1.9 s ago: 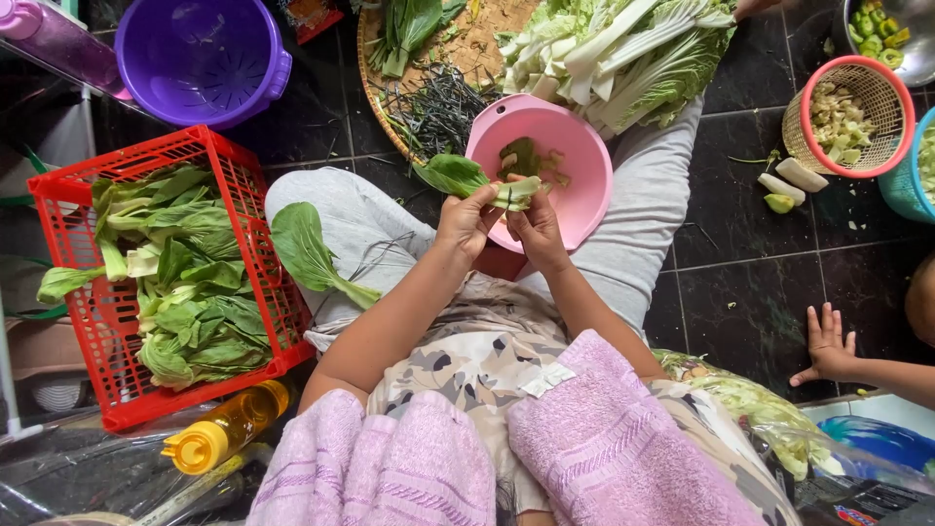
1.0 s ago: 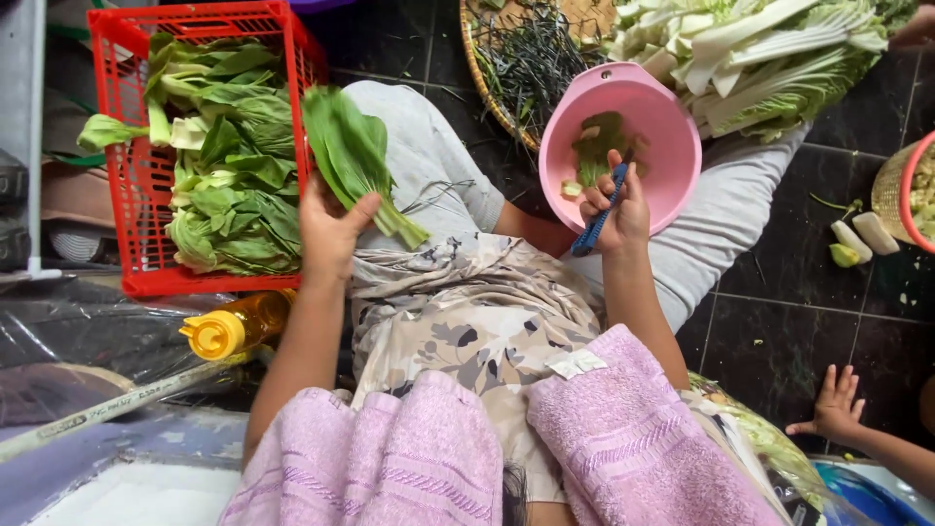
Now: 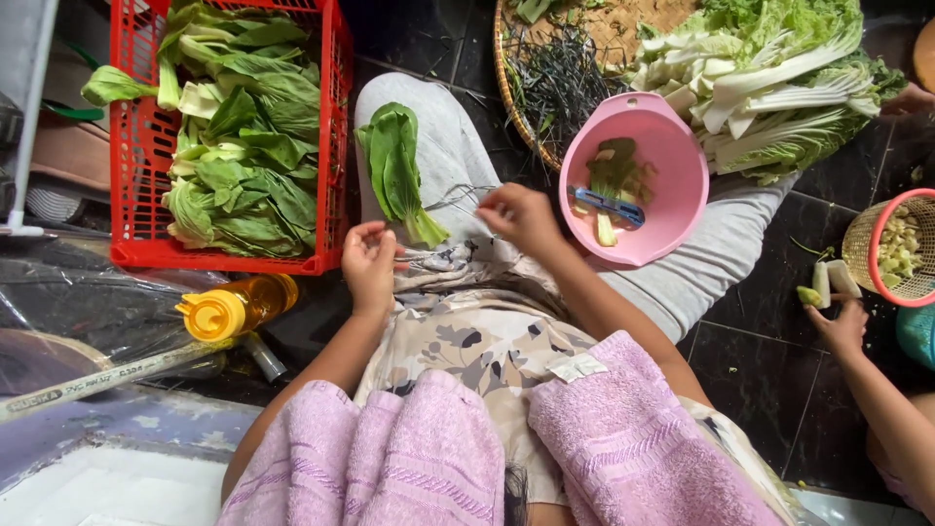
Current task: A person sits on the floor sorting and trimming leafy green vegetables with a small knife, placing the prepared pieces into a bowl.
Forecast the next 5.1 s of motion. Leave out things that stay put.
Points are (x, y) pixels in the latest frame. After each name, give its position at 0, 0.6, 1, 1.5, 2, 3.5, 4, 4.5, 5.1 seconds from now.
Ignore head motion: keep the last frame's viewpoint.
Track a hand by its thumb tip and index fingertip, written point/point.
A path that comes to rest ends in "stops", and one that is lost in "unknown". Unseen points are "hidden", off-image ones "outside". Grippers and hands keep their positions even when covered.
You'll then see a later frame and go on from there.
black twist tie: (456, 194) (428, 215) (435, 206) (409, 212) (382, 218) (401, 237) (414, 232) (409, 224) (424, 211)
left hand: (390, 234)/(380, 225) (382, 225)/(376, 224) (397, 232)/(401, 234) (426, 221)/(420, 203) (404, 208)/(400, 209) (432, 222)/(434, 221) (426, 219)/(427, 218) (428, 216)/(428, 216) (429, 211)/(430, 214)
right hand: (477, 215)/(480, 207) (434, 214)/(441, 210) (448, 207)/(449, 204) (420, 222)/(422, 211) (425, 237)/(436, 211) (437, 219)/(435, 226) (429, 208)/(428, 179) (435, 219)/(436, 216) (442, 210)/(438, 211)

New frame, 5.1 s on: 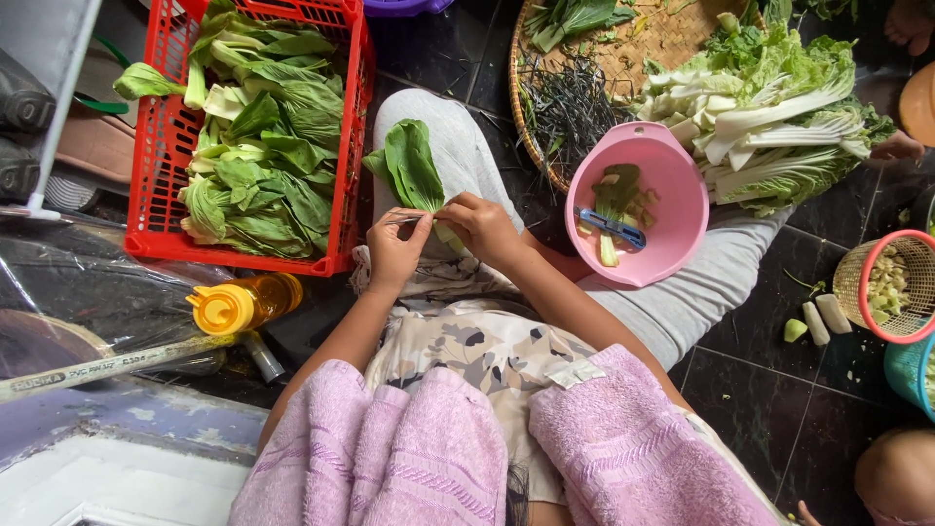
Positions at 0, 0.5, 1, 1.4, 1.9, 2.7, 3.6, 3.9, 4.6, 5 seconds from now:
black twist tie: (425, 216) (433, 218) (441, 221) (438, 223) (431, 223) (418, 236) (422, 223) stops
left hand: (431, 217)/(431, 220) (412, 216)/(416, 216) (433, 221)/(437, 222) (441, 236)/(440, 223) (440, 231)/(436, 225) (431, 229)/(430, 230) (423, 224)/(424, 221) (425, 221)/(424, 224) (414, 209)/(405, 213) (419, 203)/(413, 199)
right hand: (444, 216)/(440, 217) (455, 214)/(455, 213) (458, 221)/(459, 217) (449, 215)/(447, 212) (443, 226)/(441, 231) (441, 217)/(440, 219) (431, 221)/(429, 221) (433, 219)/(435, 215) (443, 221)/(448, 223) (445, 242)/(446, 230)

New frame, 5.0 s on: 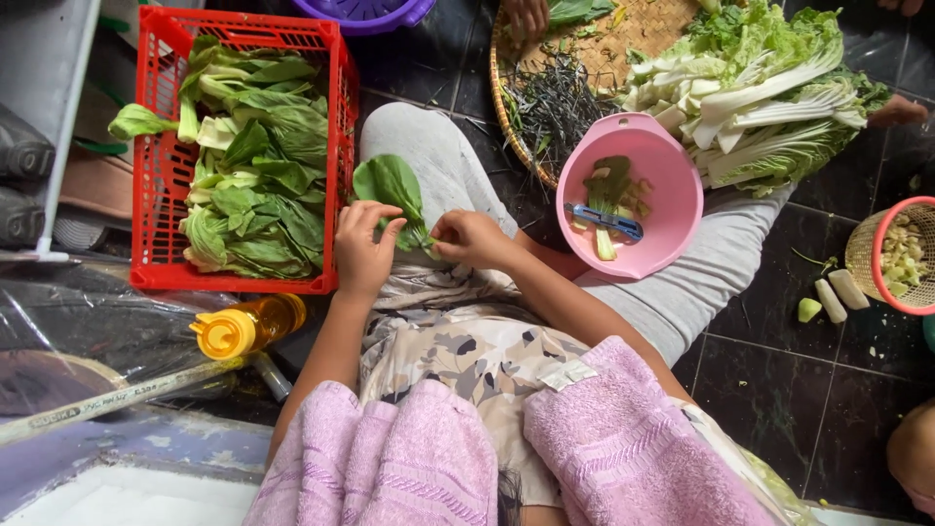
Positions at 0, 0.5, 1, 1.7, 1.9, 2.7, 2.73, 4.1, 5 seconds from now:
small bok choy bunch: (394, 194) (571, 12) outside outside stops
leafy bok choy bunch: hidden hidden hidden hidden hidden hidden hidden (226, 63) outside
black twist tie: hidden hidden hidden hidden hidden (563, 96) (539, 117) (410, 222) (410, 222)
left hand: (405, 218)/(399, 214) (388, 200)/(383, 190) (250, 107)/(243, 101) (354, 110)/(347, 94) (403, 135)/(401, 123) (455, 179)/(469, 160) (449, 175)/(467, 158) (239, 111)/(241, 91) (108, 17)/outside
right hand: (437, 253)/(438, 241) (569, 48)/(564, 50) (534, 17)/(536, 17) (555, 72)/(579, 81) (567, 95)/(570, 95) (533, 113)/(524, 106) (519, 132)/(511, 127) (480, 197)/(482, 188) (425, 223)/(420, 203)

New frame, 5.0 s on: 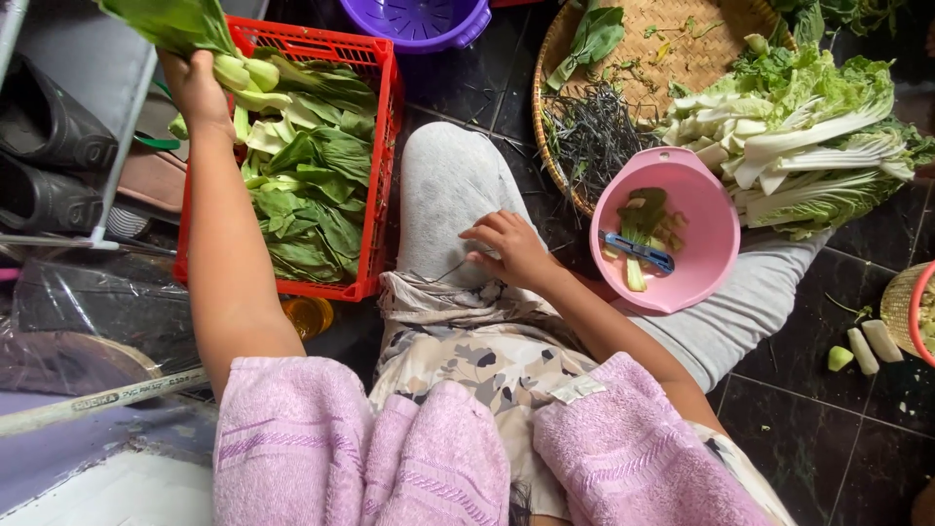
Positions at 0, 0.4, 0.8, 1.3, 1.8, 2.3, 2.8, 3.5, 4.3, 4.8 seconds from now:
leafy bok choy bunch: (197, 37) (303, 88) (419, 182) (445, 192) (463, 184) (459, 194) (463, 194) (459, 163) (437, 209) (423, 236)
left hand: (203, 52)/(174, 17) (312, 107)/(327, 89) (426, 193)/(444, 181) (441, 231)/(447, 212) (448, 209)/(464, 212) (424, 201)/(452, 195) (457, 217)/(456, 178) (451, 214)/(477, 206) (471, 241)/(472, 223) (435, 289)/(410, 275)
right hand: (465, 256)/(462, 237) (478, 202)/(478, 178) (469, 228)/(469, 218) (466, 257)/(466, 243) (497, 231)/(498, 221) (494, 236)/(492, 229) (493, 237)/(495, 228) (494, 208)/(497, 190) (466, 256)/(462, 243) (453, 281)/(457, 250)

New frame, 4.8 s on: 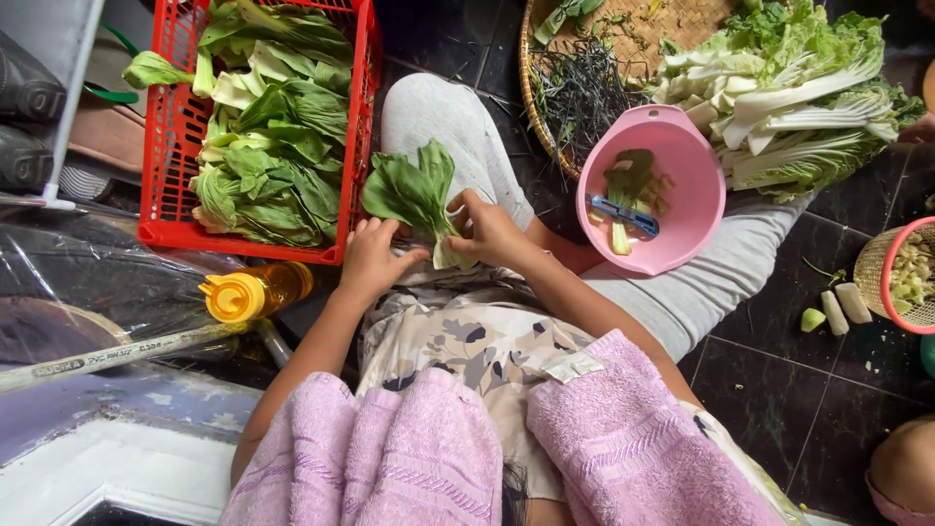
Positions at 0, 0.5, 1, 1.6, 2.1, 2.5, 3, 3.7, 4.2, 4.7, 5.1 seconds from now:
black twist tie: hidden hidden (460, 214) (462, 216) (458, 219) (455, 221) (418, 227) (425, 221) (432, 218) (443, 221) (444, 220)
left hand: (429, 255)/(402, 240) (437, 235)/(430, 234) (457, 226)/(447, 229) (456, 232)/(459, 228) (455, 227)/(453, 221) (452, 228)/(445, 226) (434, 226)/(425, 227) (429, 233)/(423, 228) (427, 224)/(425, 221) (433, 225)/(428, 227) (428, 228)/(424, 230)
right hand: (448, 247)/(453, 214) (450, 239)/(454, 203) (472, 221)/(476, 213) (472, 214)/(468, 209) (448, 248)/(460, 220) (460, 225)/(464, 221) (429, 212)/(436, 206) (438, 229)/(437, 224) (440, 228)/(444, 210) (454, 221)/(461, 215) (460, 211)/(462, 210)

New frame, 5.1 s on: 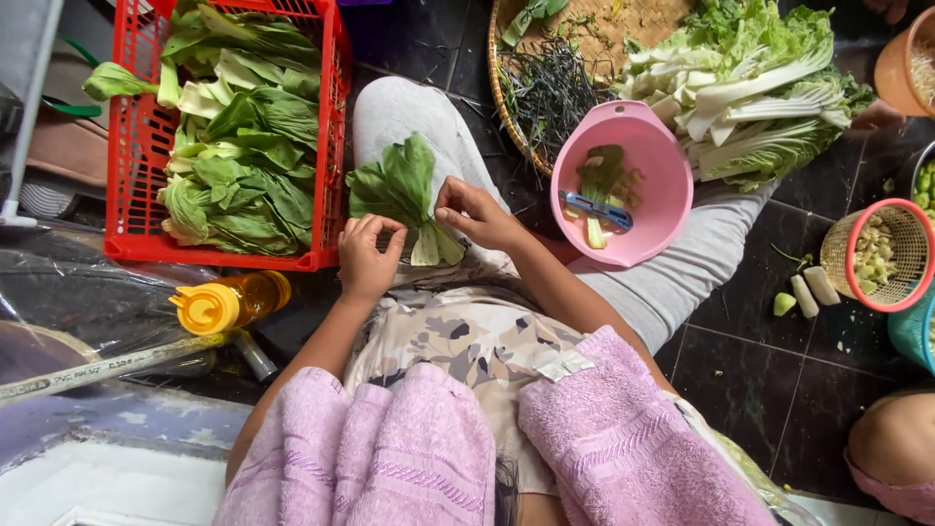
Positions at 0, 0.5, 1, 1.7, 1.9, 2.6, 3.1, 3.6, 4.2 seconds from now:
leafy bok choy bunch: (402, 193) (398, 188) (399, 186) (397, 184) (397, 182) (398, 183) (427, 173) outside outside
left hand: (405, 231)/(401, 234) (419, 227)/(418, 222) (422, 222)/(420, 218) (420, 217)/(419, 219) (417, 220)/(421, 221) (399, 205)/(397, 208) (331, 152)/(344, 144) (392, 181)/(393, 170) (389, 177)/(393, 171)
right hand: (436, 212)/(438, 211) (434, 223)/(442, 220) (423, 205)/(422, 212) (425, 216)/(431, 213) (423, 215)/(425, 212) (434, 235)/(443, 212) (464, 205)/(461, 201) outside (554, 97)/(566, 94)

